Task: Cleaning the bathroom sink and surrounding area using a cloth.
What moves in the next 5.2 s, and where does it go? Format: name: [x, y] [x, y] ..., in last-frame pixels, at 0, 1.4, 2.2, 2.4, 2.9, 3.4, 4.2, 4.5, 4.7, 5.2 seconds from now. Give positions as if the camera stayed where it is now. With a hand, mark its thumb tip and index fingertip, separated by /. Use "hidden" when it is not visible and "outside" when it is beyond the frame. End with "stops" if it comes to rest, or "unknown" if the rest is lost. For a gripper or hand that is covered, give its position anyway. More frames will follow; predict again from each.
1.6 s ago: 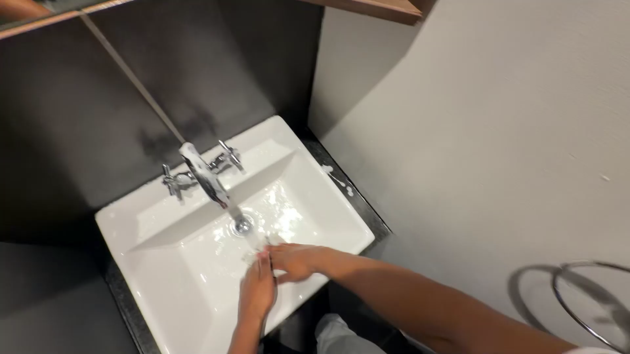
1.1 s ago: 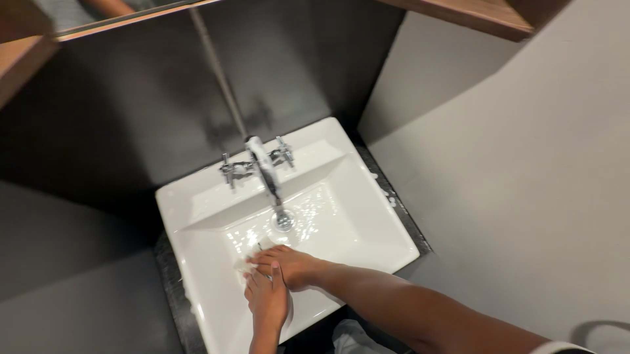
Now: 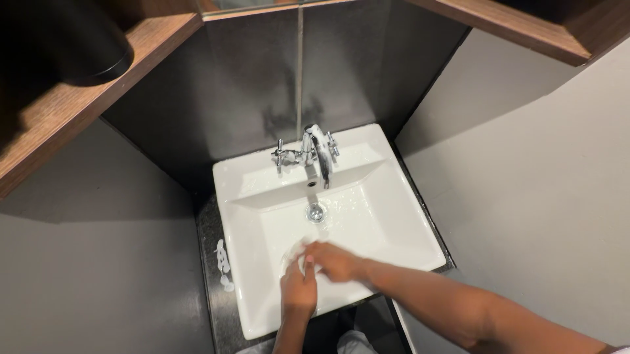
white striped cloth: [297, 256] [279, 210] [338, 214] [348, 210] [366, 256] [373, 268] [370, 252] [352, 241] [335, 227] [329, 241]
left hand: [310, 257]/[296, 254] [294, 223]/[283, 224] [342, 242]/[339, 245] [346, 242]/[341, 248] [350, 243]/[349, 251] [351, 244]/[350, 255] [328, 252]/[329, 266] [344, 234]/[343, 234] [321, 224]/[331, 238] [315, 217]/[322, 237]
right hand: [319, 274]/[300, 258] [283, 239]/[278, 215] [337, 228]/[337, 199] [352, 222]/[343, 196] [368, 268]/[358, 253] [369, 276]/[372, 264] [368, 270]/[369, 254] [348, 230]/[342, 221] [331, 222]/[335, 231] [325, 215]/[329, 223]

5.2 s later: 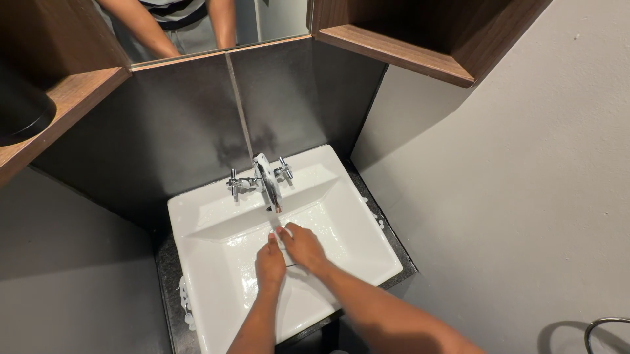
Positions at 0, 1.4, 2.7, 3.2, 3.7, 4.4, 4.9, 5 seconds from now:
white striped cloth: [287, 256] [276, 296] [329, 276] [263, 314] [186, 275] [198, 208] [191, 208] [206, 196]
left hand: [272, 234]/[282, 252] [262, 264]/[268, 290] [292, 271]/[294, 286] [235, 272]/[245, 283] [172, 293]/[183, 282] [188, 252]/[176, 242] [198, 267]/[177, 245] [197, 261]/[174, 240]
right hand: [279, 230]/[285, 238] [272, 311]/[273, 294] [327, 288]/[330, 274] [263, 336]/[258, 316] [187, 290]/[192, 270] [204, 219]/[204, 200] [195, 220]/[186, 200] [207, 211]/[208, 189]

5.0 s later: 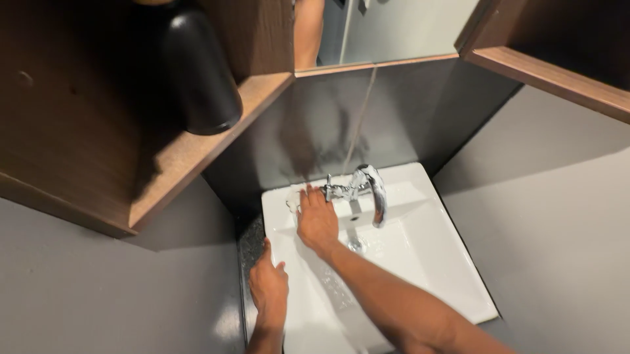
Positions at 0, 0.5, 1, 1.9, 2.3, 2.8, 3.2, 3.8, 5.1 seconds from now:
white striped cloth: [297, 200] [306, 203] [317, 209] [270, 211] [274, 200] [302, 190] [272, 265] [289, 286] [473, 287]
left hand: [281, 261]/[264, 237] [278, 261]/[262, 239] [282, 260]/[265, 237] [282, 260]/[264, 239] [281, 260]/[263, 237] [281, 257]/[265, 236] [257, 271]/[253, 260] [290, 294]/[284, 290] [488, 309]/[464, 303]
right hand: [297, 215]/[299, 193] [302, 216]/[312, 193] [313, 223]/[314, 198] [277, 218]/[282, 193] [275, 215]/[282, 191] [300, 204]/[313, 183] [276, 282]/[278, 251] [283, 311]/[291, 288] [466, 310]/[462, 292]

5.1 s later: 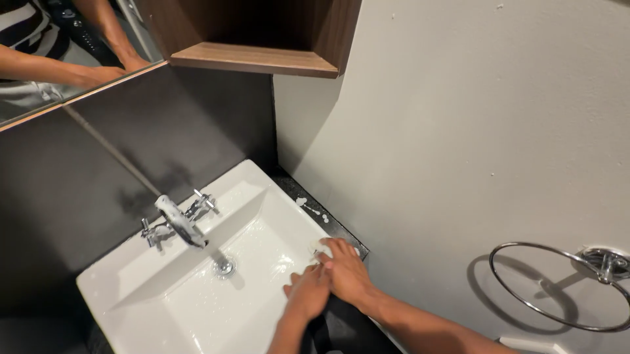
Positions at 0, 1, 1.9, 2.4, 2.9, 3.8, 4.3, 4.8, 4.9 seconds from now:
white striped cloth: [324, 252] [277, 194] [212, 189] [238, 170] [228, 186] [222, 200] [255, 236] [215, 269] [214, 270]
left hand: [331, 267]/[324, 269] [274, 214]/[273, 213] [234, 223]/[217, 202] [214, 245]/[200, 239] [218, 238]/[211, 231] [218, 244]/[226, 241] [234, 238]/[240, 237] [197, 265]/[218, 275] [196, 265]/[218, 275]
right hand: [323, 275]/[318, 261] [281, 214]/[277, 191] [215, 209]/[202, 192] [246, 180]/[242, 159] [231, 198]/[229, 177] [214, 219]/[209, 202] [250, 234]/[253, 223] [209, 263]/[222, 280] [206, 263]/[218, 278]

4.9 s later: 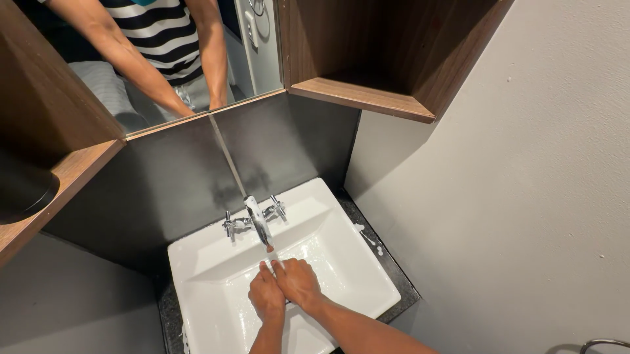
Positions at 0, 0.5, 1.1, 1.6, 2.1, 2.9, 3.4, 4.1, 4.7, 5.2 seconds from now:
white striped cloth: [278, 269] [294, 289] [305, 279] [303, 259] [257, 250] [253, 244] [266, 252] [286, 263] [280, 272] [290, 241]
left hand: [263, 261]/[278, 275] [278, 270]/[284, 271] [277, 261]/[283, 262] [267, 254]/[279, 247] [241, 250]/[256, 237] [223, 247]/[245, 236] [235, 212]/[240, 217] [238, 211]/[242, 229] [239, 212]/[243, 225] [253, 251]/[281, 260]
right hand: [274, 261]/[280, 278] [296, 284]/[302, 272] [318, 253]/[294, 267] [302, 255]/[286, 240] [250, 213]/[235, 224] [245, 224]/[252, 229] [269, 228]/[256, 242] [301, 237]/[278, 244] [291, 243]/[274, 253] [299, 218]/[281, 229]

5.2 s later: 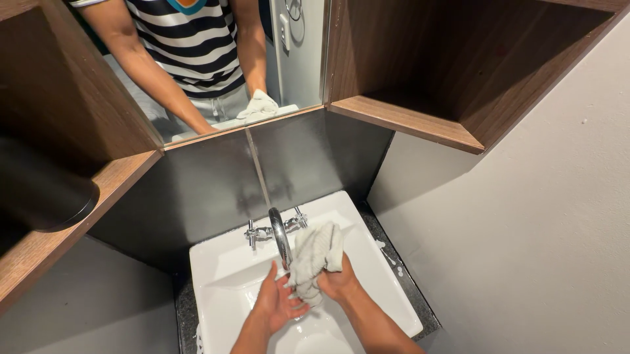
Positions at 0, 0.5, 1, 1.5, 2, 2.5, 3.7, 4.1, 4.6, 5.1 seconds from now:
white striped cloth: [314, 259] [277, 231] [276, 230] [287, 239] [294, 250] [317, 248] [313, 243] [276, 228] [276, 224] [257, 219]
left hand: [273, 260]/[298, 271] [280, 255]/[291, 246] [276, 256]/[288, 245] [269, 250]/[267, 249] [262, 262]/[285, 249] [268, 272]/[287, 264] [264, 245]/[275, 235] [255, 235]/[276, 221] [257, 226]/[268, 216] [263, 228]/[282, 220]
right hand: [325, 236]/[305, 244] [279, 224]/[287, 210] [272, 228]/[289, 214] [287, 219]/[278, 223] [287, 225]/[279, 239] [300, 238]/[304, 213] [307, 221]/[296, 227] [263, 224]/[273, 218] [263, 212]/[275, 208] [263, 209]/[276, 208]

